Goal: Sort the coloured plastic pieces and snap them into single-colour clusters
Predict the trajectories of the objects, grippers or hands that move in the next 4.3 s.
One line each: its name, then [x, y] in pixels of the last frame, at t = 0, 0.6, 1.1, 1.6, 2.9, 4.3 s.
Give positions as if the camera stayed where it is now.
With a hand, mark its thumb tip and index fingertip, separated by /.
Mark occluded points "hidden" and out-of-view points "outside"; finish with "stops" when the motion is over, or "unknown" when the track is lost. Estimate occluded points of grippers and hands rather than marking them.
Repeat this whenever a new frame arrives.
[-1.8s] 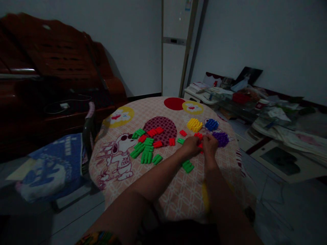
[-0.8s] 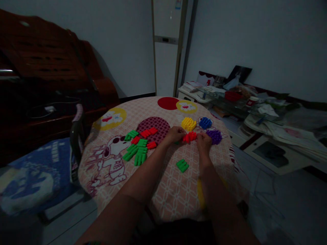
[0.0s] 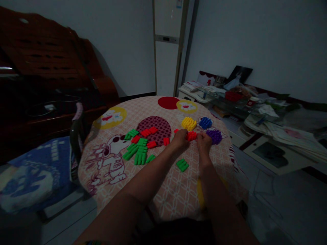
red plastic piece: [152, 144] [152, 144] [168, 132] [183, 136] [184, 138] hidden
left hand: [188, 143]/[188, 137] [165, 140]/[168, 134] [170, 136]/[169, 132] [182, 133]/[184, 133] [184, 144]/[187, 133] [171, 126]/[173, 123]

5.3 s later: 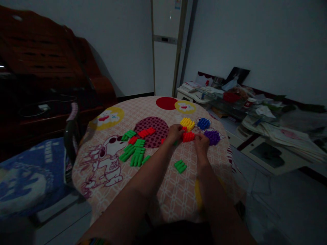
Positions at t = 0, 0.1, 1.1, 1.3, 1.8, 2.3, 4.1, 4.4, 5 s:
right hand: [197, 136]/[193, 136] [197, 136]/[193, 136] [195, 130]/[190, 128] [194, 129]/[188, 127] [200, 131]/[194, 131] [200, 132]/[195, 134] unknown

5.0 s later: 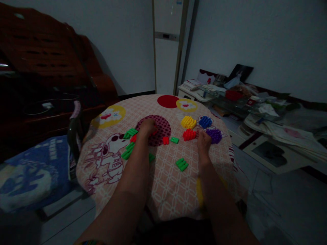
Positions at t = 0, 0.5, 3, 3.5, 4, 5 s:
red plastic piece: [154, 131] [189, 134] hidden hidden hidden hidden
red plastic piece: [145, 132] [145, 132] [182, 131] [184, 131] hidden hidden
red plastic piece: [166, 140] [166, 140] [166, 140] [166, 140] [166, 140] [181, 137]
left hand: [155, 130]/[155, 129] [188, 132]/[190, 131] [181, 132]/[184, 128] [182, 129]/[185, 126] [175, 127]/[180, 124] [180, 134]/[181, 134]

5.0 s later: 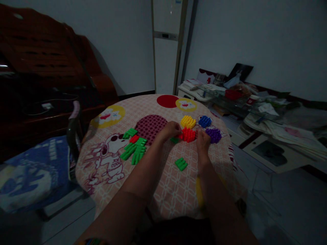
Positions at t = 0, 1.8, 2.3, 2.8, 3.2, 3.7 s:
red plastic piece: [134, 139] [134, 139] [134, 139] [134, 139] [135, 140] [171, 131]
left hand: [180, 133]/[181, 133] [183, 128]/[183, 134] [141, 133]/[144, 133] unknown

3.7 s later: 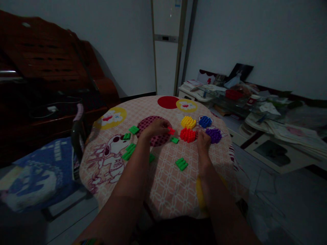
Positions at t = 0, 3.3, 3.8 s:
right hand: [200, 131]/[195, 133] [188, 159]/[187, 157] [179, 166]/[179, 157]

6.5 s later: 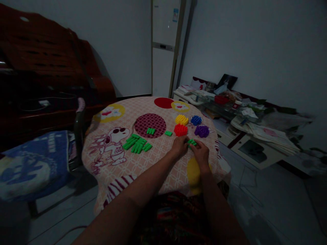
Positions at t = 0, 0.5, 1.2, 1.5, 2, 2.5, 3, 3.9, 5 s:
green plastic piece: [151, 131] [151, 131] [170, 132] [188, 143] [190, 143] hidden hidden hidden hidden
green plastic piece: [142, 142] [142, 142] [142, 142] [142, 142] [142, 142] [148, 140] [153, 138] [181, 141] [187, 146]
left hand: [187, 145]/[190, 144] [175, 135]/[176, 132] [172, 135]/[170, 131] [190, 147]/[188, 143] [193, 150]/[191, 139] [142, 130]/[138, 125] [150, 143]/[152, 137] [178, 140]/[179, 138] [161, 149]/[162, 143]
right hand: [192, 144]/[193, 141] [193, 145]/[193, 142] [193, 145]/[193, 141] [193, 143]/[194, 141] [198, 142]/[194, 143] [199, 142]/[196, 145] [199, 142]/[195, 146] stops

